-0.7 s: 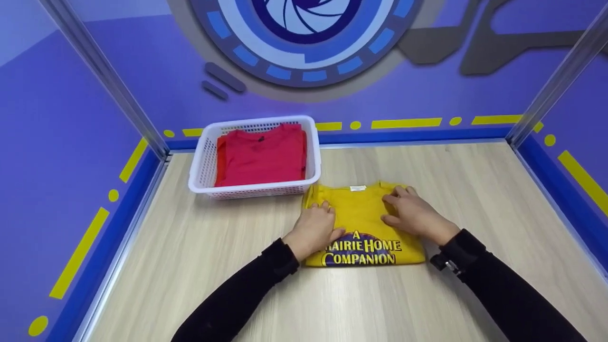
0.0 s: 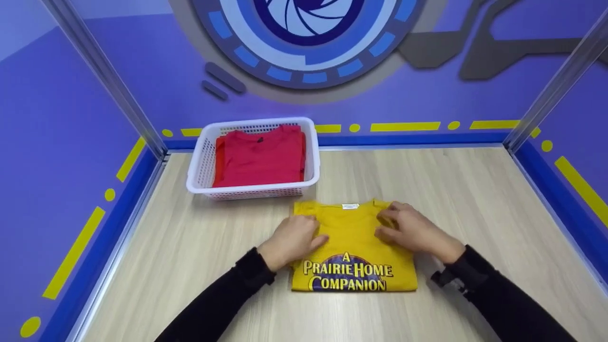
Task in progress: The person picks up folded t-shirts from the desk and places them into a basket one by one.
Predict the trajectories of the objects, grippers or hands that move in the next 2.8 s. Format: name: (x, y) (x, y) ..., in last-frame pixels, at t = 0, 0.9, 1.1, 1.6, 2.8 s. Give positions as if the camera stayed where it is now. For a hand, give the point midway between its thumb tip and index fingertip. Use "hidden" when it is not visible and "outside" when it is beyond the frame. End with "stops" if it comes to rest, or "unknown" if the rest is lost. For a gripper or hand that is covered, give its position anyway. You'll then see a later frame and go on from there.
yellow printed t-shirt: (351, 247) (352, 246) (352, 246) (353, 241) (312, 189)
left hand: (324, 236) (310, 215) (309, 217) (310, 207) (260, 171)
right hand: (381, 224) (388, 212) (389, 211) (393, 202) (366, 161)

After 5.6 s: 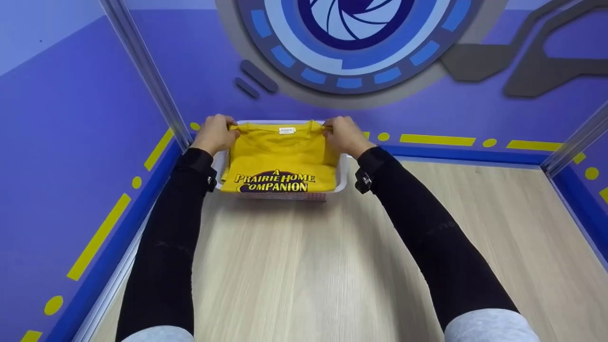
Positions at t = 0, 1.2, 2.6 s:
left hand: (243, 135) (244, 131) (270, 152)
right hand: (326, 135) (323, 135) (315, 155)

